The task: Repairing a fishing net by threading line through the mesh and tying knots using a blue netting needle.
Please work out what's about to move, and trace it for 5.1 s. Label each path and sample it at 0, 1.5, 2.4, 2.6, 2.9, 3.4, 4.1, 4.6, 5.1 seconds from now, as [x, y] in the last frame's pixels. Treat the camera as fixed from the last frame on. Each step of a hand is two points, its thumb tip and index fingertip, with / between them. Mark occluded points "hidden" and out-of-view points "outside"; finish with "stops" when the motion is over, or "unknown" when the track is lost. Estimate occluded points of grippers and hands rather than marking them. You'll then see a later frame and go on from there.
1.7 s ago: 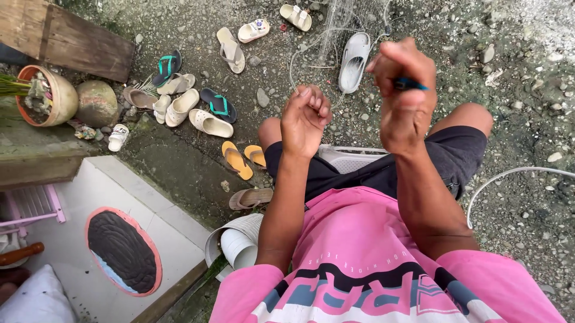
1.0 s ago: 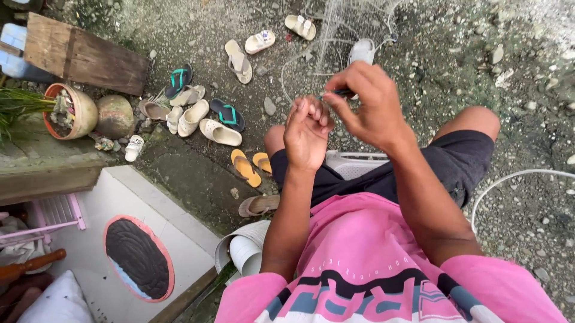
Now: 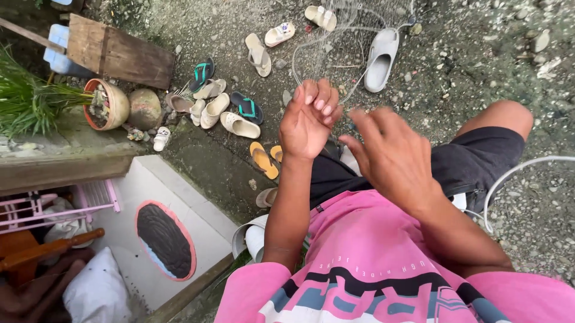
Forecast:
blue netting needle: hidden [323, 146] [385, 112] [402, 102] [370, 112] [366, 82] [352, 112] [359, 107] hidden
clear fishing net with edge cord: [337, 40] [339, 44] [331, 55] [334, 63] [332, 64] [328, 63] [340, 70] [355, 58] [348, 63]
left hand: [299, 87]/[308, 103] [340, 136]/[318, 107] [324, 118]/[318, 110] [331, 120]/[315, 107] [333, 118]/[314, 106] [334, 116]/[316, 108] [329, 104]/[324, 115] [332, 98]/[345, 98] [341, 101]/[336, 109]
right hand: [344, 136]/[352, 114] [301, 197]/[296, 192] [344, 122]/[330, 117] [407, 106]/[387, 97] [351, 121]/[356, 120] [335, 93]/[332, 97] [363, 116]/[363, 108] [353, 107]/[353, 89] [372, 140]/[391, 112]

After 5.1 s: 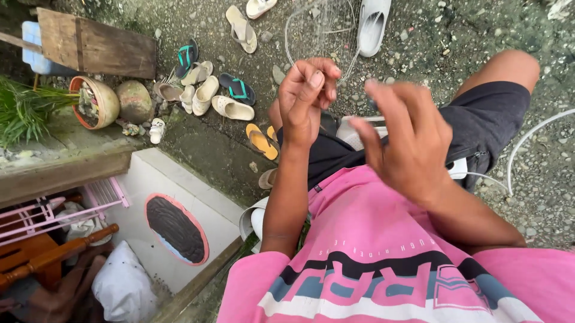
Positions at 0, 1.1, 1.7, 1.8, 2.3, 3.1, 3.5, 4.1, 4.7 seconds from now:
blue netting needle: hidden [412, 76] [419, 83] [417, 84] [353, 97] [255, 118] [248, 113] [262, 111] [252, 109]
clear fishing net with edge cord: [322, 31] [358, 51] [347, 62] [347, 62] [334, 71] [306, 71] [292, 71] [306, 50] [317, 41]
metal nail clipper: hidden hidden hidden hidden hidden hidden [369, 115] [330, 85] [324, 101]
left hand: [320, 77]/[316, 86] [359, 91]/[362, 67] [334, 94]/[329, 90] [334, 96]/[329, 93] [345, 117]/[331, 94] [261, 106]/[273, 111] [293, 101]/[275, 111] [311, 103]/[283, 114] [282, 89]/[298, 98]
right hand: [354, 119]/[372, 85] [373, 77]/[380, 68] [377, 85]/[386, 79] [376, 85]/[385, 80] [401, 65]/[410, 85] [380, 162]/[383, 148] [369, 126]/[366, 113] [313, 85]/[318, 83] [310, 92]/[304, 93]

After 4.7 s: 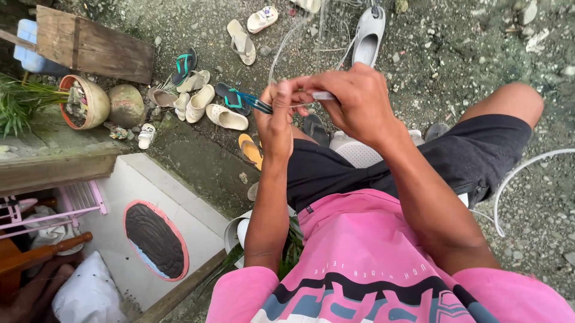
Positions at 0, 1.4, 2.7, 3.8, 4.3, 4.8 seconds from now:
blue netting needle: [252, 100] [256, 114] [257, 104] [261, 100] [246, 101] [342, 48]
clear fishing net with edge cord: [319, 38] [305, 44] [299, 53] [293, 61] [290, 50] [299, 42]
metal nail clipper: [323, 96] [319, 76] [335, 77] [340, 70] hidden hidden
left hand: [282, 82]/[298, 94] [303, 89]/[277, 109] [309, 82]/[283, 100] [307, 82]/[285, 99] [286, 74]/[273, 95] [310, 81]/[295, 95]
right hand: [310, 86]/[304, 87] [319, 78]/[323, 73] [334, 82]/[334, 83] [345, 74]/[337, 78] [329, 137]/[334, 124] [341, 73]/[338, 39]

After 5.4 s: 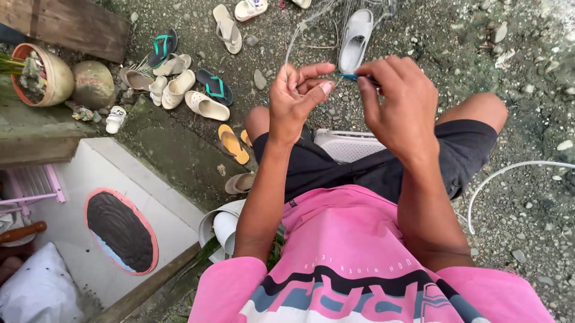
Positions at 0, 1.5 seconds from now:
blue netting needle: [355, 77] [308, 69]
clear fishing net with edge cord: [328, 31] [310, 22]
left hand: [327, 88]/[295, 88] [280, 64]/[270, 85]
right hand: [363, 77]/[363, 76] [313, 62]/[317, 62]

